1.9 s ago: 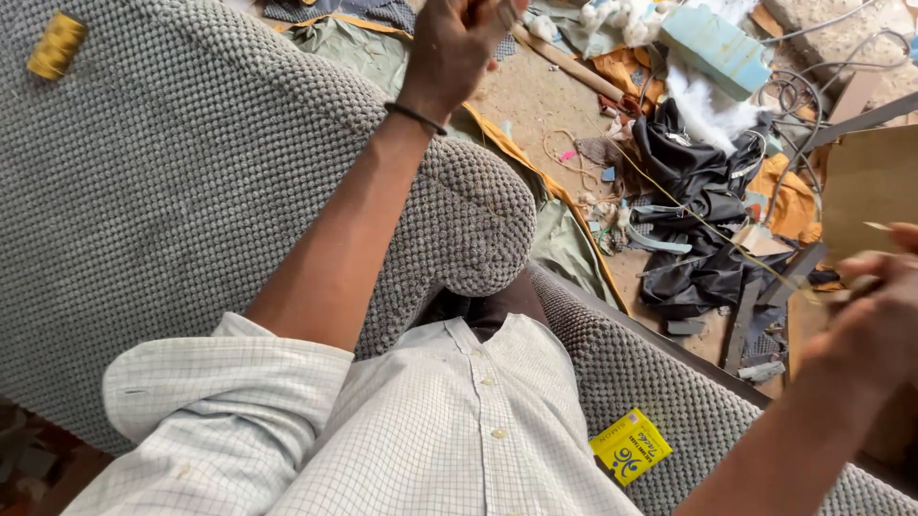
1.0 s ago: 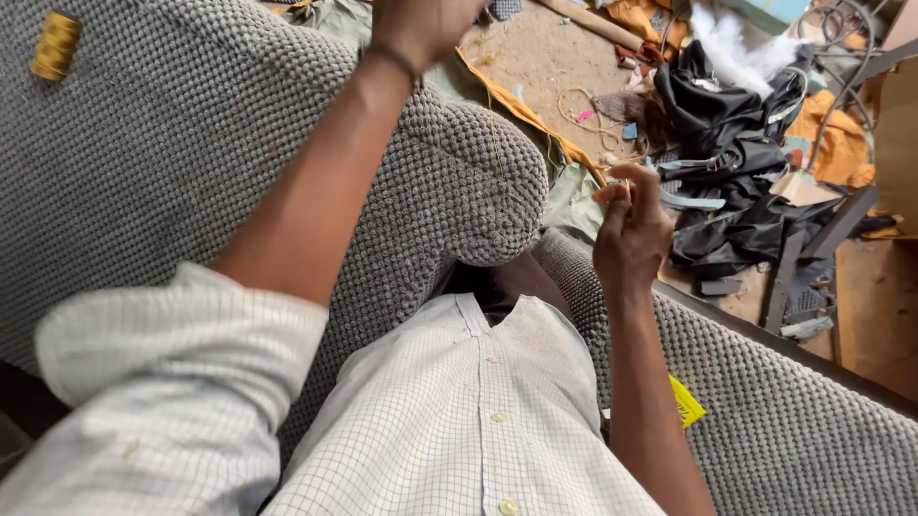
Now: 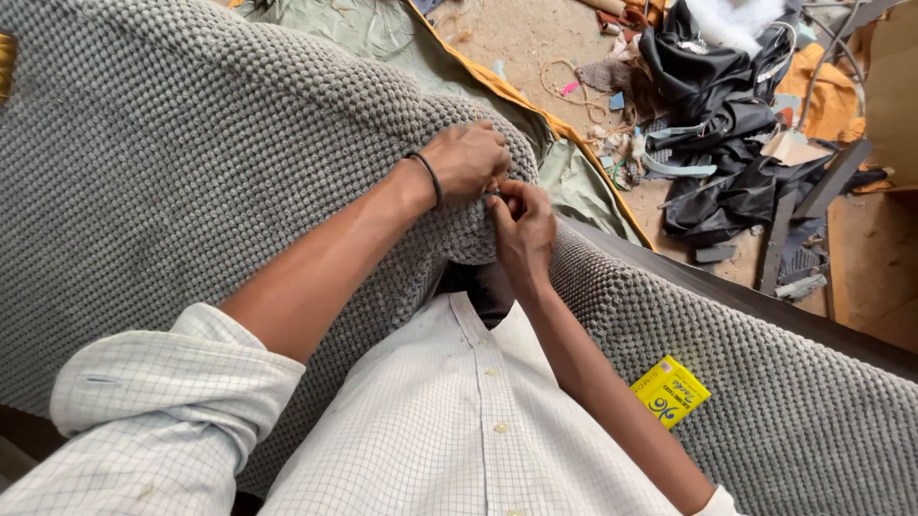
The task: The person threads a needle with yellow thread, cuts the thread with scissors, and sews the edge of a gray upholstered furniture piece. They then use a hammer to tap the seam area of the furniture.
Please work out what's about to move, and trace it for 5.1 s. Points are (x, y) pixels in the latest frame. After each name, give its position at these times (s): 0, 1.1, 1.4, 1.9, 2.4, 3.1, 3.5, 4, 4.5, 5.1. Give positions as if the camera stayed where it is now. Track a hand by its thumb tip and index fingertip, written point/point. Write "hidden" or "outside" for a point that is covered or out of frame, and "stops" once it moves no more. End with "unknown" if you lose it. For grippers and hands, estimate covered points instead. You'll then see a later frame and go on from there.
sewing needle: (501, 196) (495, 176) (544, 168) (485, 145) (477, 143) (484, 143) (484, 148) (485, 143) (481, 144) (485, 158)
left hand: (495, 188)/(489, 180) (486, 231)/(482, 186) (490, 229)/(487, 185) (495, 217)/(490, 188) (497, 225)/(489, 193) (498, 227)/(489, 192) (504, 219)/(490, 193) stops
right hand: (491, 200)/(500, 190) (490, 172)/(503, 178) (545, 179)/(534, 142) (485, 152)/(485, 145) (483, 143)/(489, 144) (494, 142)/(501, 144) (481, 143)/(484, 135) (487, 151)/(489, 149) (486, 146)/(490, 148) (495, 157)/(496, 164)

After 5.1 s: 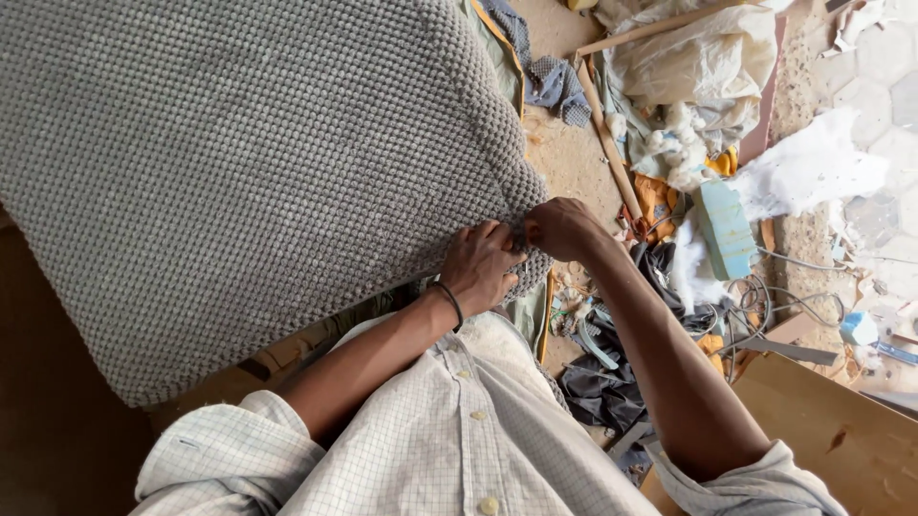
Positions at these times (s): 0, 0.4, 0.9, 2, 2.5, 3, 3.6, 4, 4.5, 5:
length of yellow thread: hidden hidden hidden (648, 305) (488, 237) hidden hidden hidden (635, 338) (603, 307)
left hand: (512, 279)/(519, 261) (513, 281)/(523, 262) (525, 273)/(516, 271) (503, 235)/(477, 263) (442, 190)/(422, 199) (341, 67)/outside (159, 174)/(102, 134) (360, 188)/(341, 146) (507, 269)/(520, 232) (508, 259)/(502, 254)
right hand: (535, 239)/(529, 243) (537, 232)/(536, 225) (525, 229)/(531, 215) (904, 370)/(900, 386) (580, 230)/(569, 205) (379, 84)/(387, 47) (212, 177)/(204, 131) (465, 111)/(457, 81) (694, 327)/(701, 321) (647, 331)/(657, 323)

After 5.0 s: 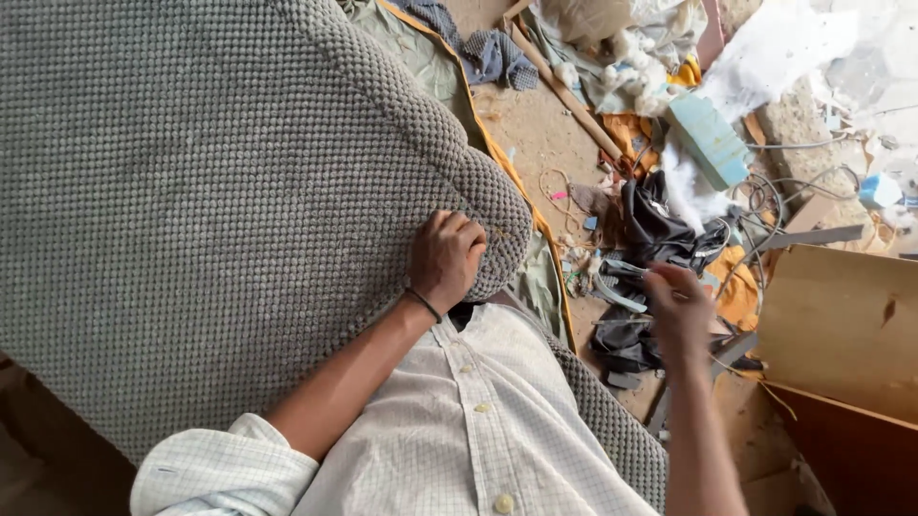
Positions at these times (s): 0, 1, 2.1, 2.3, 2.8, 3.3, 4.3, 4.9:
sewing needle: hidden (565, 272) (507, 226) (511, 219) (505, 222) (501, 223) (492, 233) (485, 282)
length of yellow thread: (595, 265) (536, 268) (502, 263) (504, 260) (507, 256) hidden hidden (496, 255)
left hand: (485, 250)/(476, 247) (521, 287)/(508, 301) (527, 326)/(503, 336) (530, 322)/(503, 335) (557, 341)/(549, 333) (485, 247)/(484, 241) (495, 269)/(491, 252) (495, 275)/(495, 265)
right hand: (645, 276)/(653, 265) (564, 270)/(551, 266) (509, 231)/(502, 227) (515, 220)/(509, 214) (509, 225)/(502, 228) (506, 230)/(506, 216) (496, 232)/(495, 234) (490, 277)/(478, 282)

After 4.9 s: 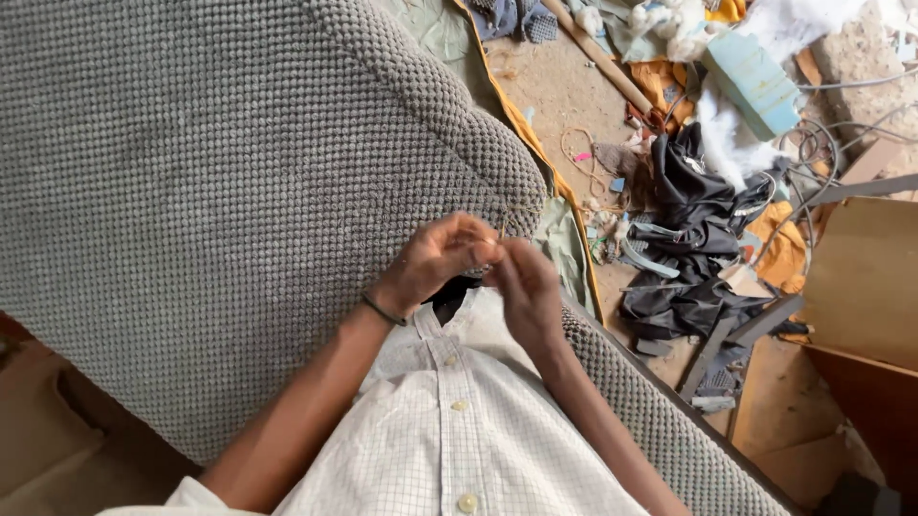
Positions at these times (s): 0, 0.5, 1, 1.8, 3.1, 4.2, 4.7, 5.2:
sewing needle: (492, 258) (516, 235) (536, 217) (516, 237) (485, 240) (495, 149) (492, 125) (558, 194)
length of yellow thread: (501, 229) (618, 247) (507, 223) (497, 215) (462, 242) (447, 228) (446, 194) (538, 253)
left hand: (498, 252)/(499, 241) (432, 160)/(436, 187) (490, 237)/(495, 254) (470, 174)/(479, 200) (478, 189)/(477, 209) (398, 202)/(398, 219) (378, 215)/(370, 224) (546, 321)/(540, 325)
right hand: (497, 253)/(485, 258) (899, 305)/(900, 315) (528, 213)/(539, 209) (500, 232)/(510, 227) (468, 242)/(503, 236) (504, 157)/(489, 137) (496, 131)/(483, 128) (563, 193)/(553, 194)

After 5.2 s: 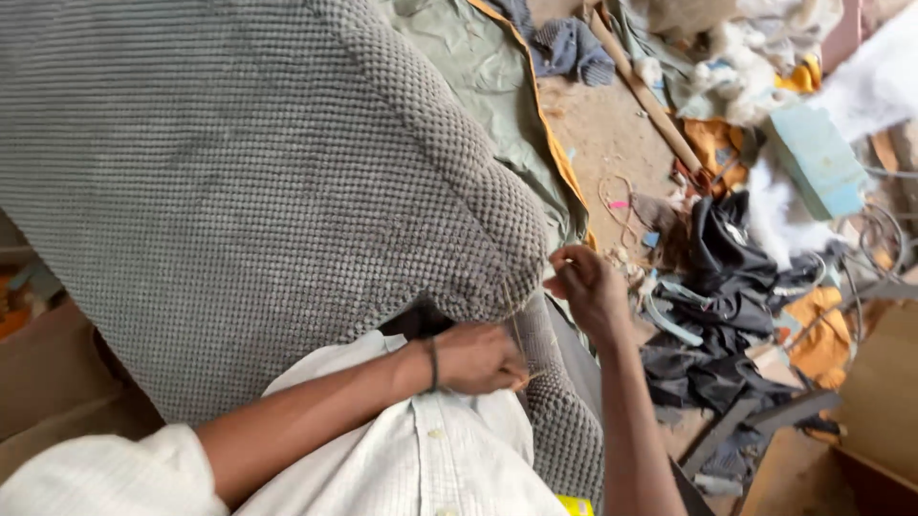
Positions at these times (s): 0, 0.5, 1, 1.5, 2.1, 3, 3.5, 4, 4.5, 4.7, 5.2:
sewing needle: (556, 264) (429, 241) (269, 224) (282, 229) (558, 304) (519, 296) (495, 283) (285, 330) (299, 334) (295, 333) hidden
length of yellow thread: (525, 318) (428, 278) (398, 279) (377, 277) (486, 304) (502, 296) (453, 300) (359, 335) (347, 350) (340, 340) hidden
left hand: (520, 389)/(515, 390) (422, 282)/(428, 274) (182, 224)/(138, 207) (174, 240)/(123, 230) (452, 299)/(448, 272) (487, 290)/(481, 287) (414, 326)/(410, 282) (206, 357)/(187, 327) (168, 399)/(148, 343) (161, 390)/(144, 332) (146, 332)/(118, 279)
right hand: (561, 265)/(552, 262) (433, 241)/(432, 235) (268, 224)/(273, 218) (288, 229)/(292, 222) (562, 308)/(563, 304) (524, 285)/(528, 287) (494, 278)/(502, 280) (286, 328)/(300, 327) (293, 331)/(308, 330) (291, 335)/(306, 330) (121, 335)/(138, 317)

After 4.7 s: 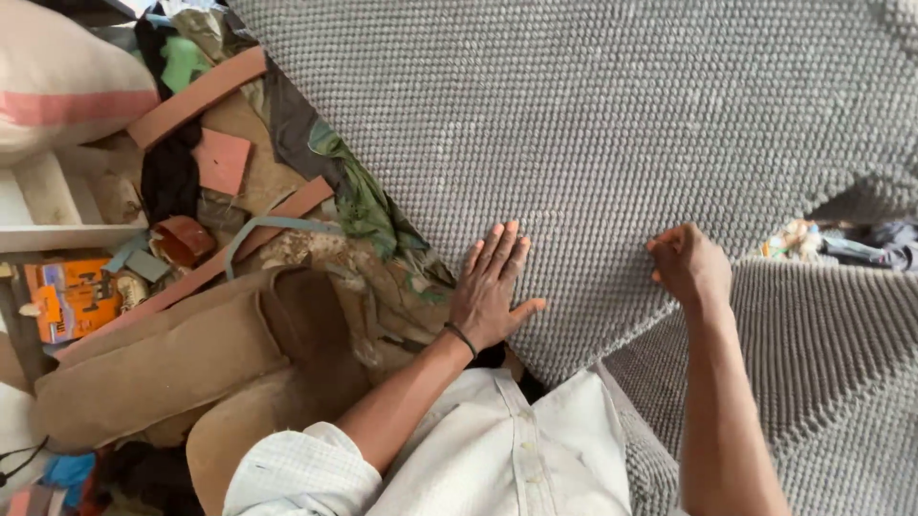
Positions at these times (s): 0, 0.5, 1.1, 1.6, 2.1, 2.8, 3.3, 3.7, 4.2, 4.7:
black-handled scissors: hidden hidden hidden outside outside outside outside outside (835, 411) (780, 367)
metal hammer: hidden hidden hidden outside outside outside outside outside (709, 335) (682, 257)
left hand: (549, 302)/(526, 237) (536, 235)/(497, 177) outside outside outside outside outside outside (742, 370)/(718, 347) (725, 225)/(711, 243)
right hand: (653, 246)/(659, 243) (524, 235)/(550, 211) (280, 19)/outside outside outside outside outside outside (772, 379)/(743, 363) (762, 322)/(771, 312)

